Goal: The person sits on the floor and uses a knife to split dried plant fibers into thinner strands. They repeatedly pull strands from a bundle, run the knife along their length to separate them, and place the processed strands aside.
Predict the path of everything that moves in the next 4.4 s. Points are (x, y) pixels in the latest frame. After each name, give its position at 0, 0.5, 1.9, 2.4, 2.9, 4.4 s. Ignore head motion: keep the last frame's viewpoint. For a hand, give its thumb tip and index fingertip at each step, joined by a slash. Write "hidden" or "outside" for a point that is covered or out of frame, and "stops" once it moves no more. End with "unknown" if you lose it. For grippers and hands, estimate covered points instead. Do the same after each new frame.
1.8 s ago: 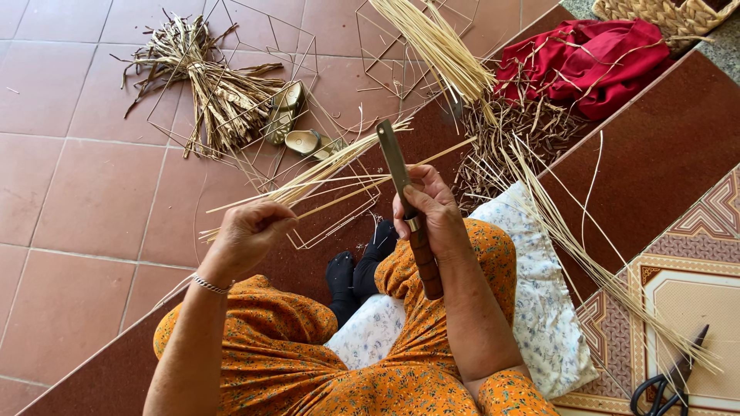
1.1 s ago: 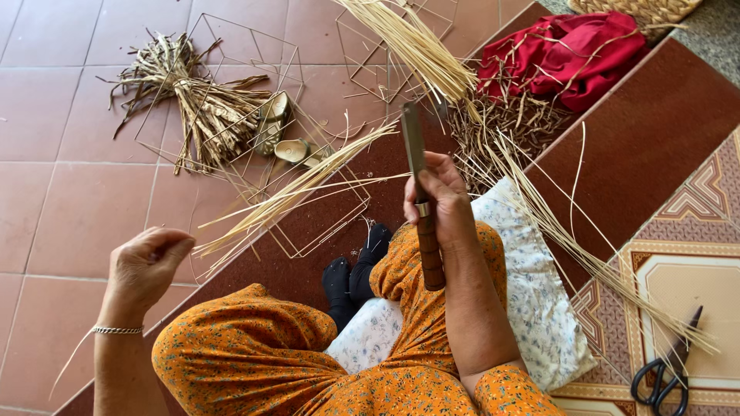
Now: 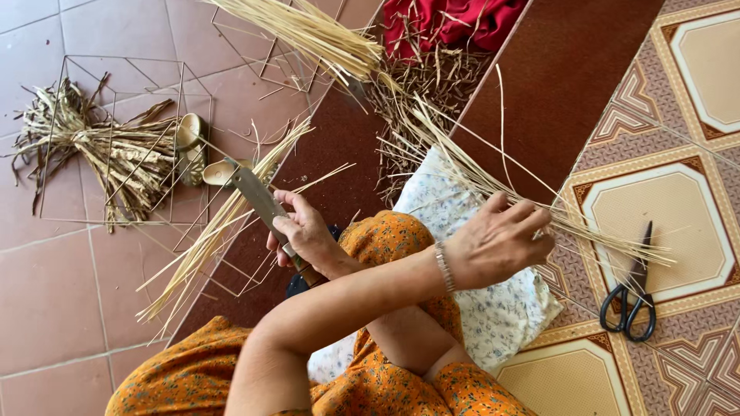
knife with wooden handle: (281, 233) (314, 228) (334, 210) (334, 207) (332, 208) (255, 223)
left hand: (534, 259)/(556, 246) (206, 226)/(205, 221) (265, 248)/(271, 244) (269, 236)/(269, 235) (257, 222)/(253, 221) (185, 253)/(184, 243)
right hand: (278, 220)/(273, 197) (308, 202)/(307, 172) (330, 184)/(321, 161) (330, 182)/(322, 160) (326, 184)/(319, 163) (235, 199)/(215, 182)

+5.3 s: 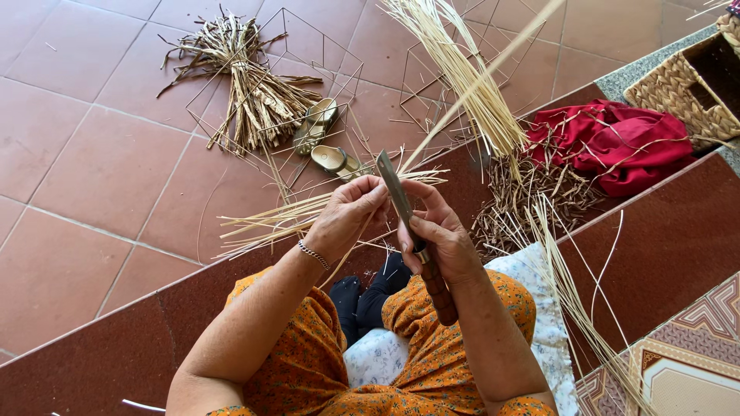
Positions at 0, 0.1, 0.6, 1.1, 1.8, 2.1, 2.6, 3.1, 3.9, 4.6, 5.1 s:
knife with wooden handle: (416, 240) (427, 238) (434, 260) (418, 238) (466, 214) (431, 231) (432, 229) (442, 223) (434, 225) (460, 217) (441, 224)
thin pale fiber strand: (425, 142) (420, 127) (357, 149) (389, 177) (489, 169) (448, 151) (495, 148) (510, 161) (516, 173) (412, 186) (413, 185)
left hand: (379, 186)/(387, 193) (375, 179)/(383, 186) (354, 159)/(363, 156) (371, 166)/(373, 169) (335, 176)/(335, 173) (369, 197)/(373, 196) (376, 209)/(382, 212) (352, 200)/(358, 196) (374, 204)/(375, 200) (340, 199)/(340, 194) (372, 188)/(372, 192)
right hand: (414, 217)/(402, 181) (426, 211)/(412, 173) (425, 225)/(399, 194) (417, 210)/(403, 180) (468, 188)/(461, 157) (424, 205)/(417, 176) (428, 204)/(425, 186) (442, 198)/(440, 179) (432, 201)/(429, 195) (463, 190)/(461, 184) (441, 198)/(438, 191)

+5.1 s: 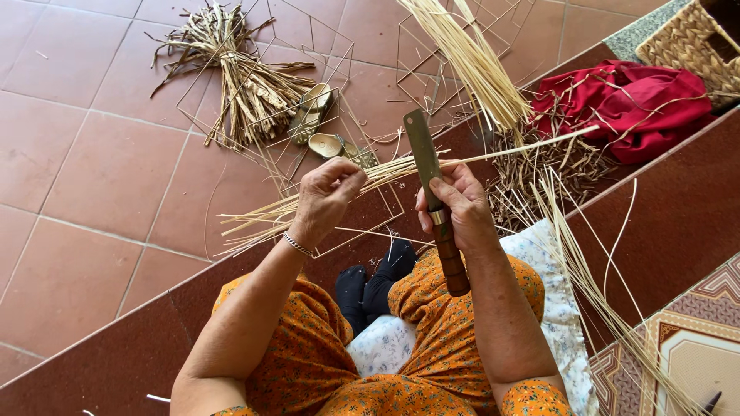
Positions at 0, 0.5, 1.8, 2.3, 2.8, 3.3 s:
knife with wooden handle: (436, 206) (428, 210) (399, 231) (413, 213) (407, 222) (437, 207)
thin pale fiber strand: (405, 168) (398, 175) (405, 165) (421, 158) (397, 178) (385, 176)
left hand: (363, 174)/(363, 178) (365, 176)/(368, 177) (337, 155)/(343, 160) (350, 191)/(358, 188) (370, 197)/(371, 192) (352, 197)/(354, 194)
right hand: (435, 178)/(431, 171) (425, 184)/(417, 171) (393, 210)/(373, 192) (410, 189)/(396, 170) (400, 197)/(396, 187) (433, 179)/(431, 170)

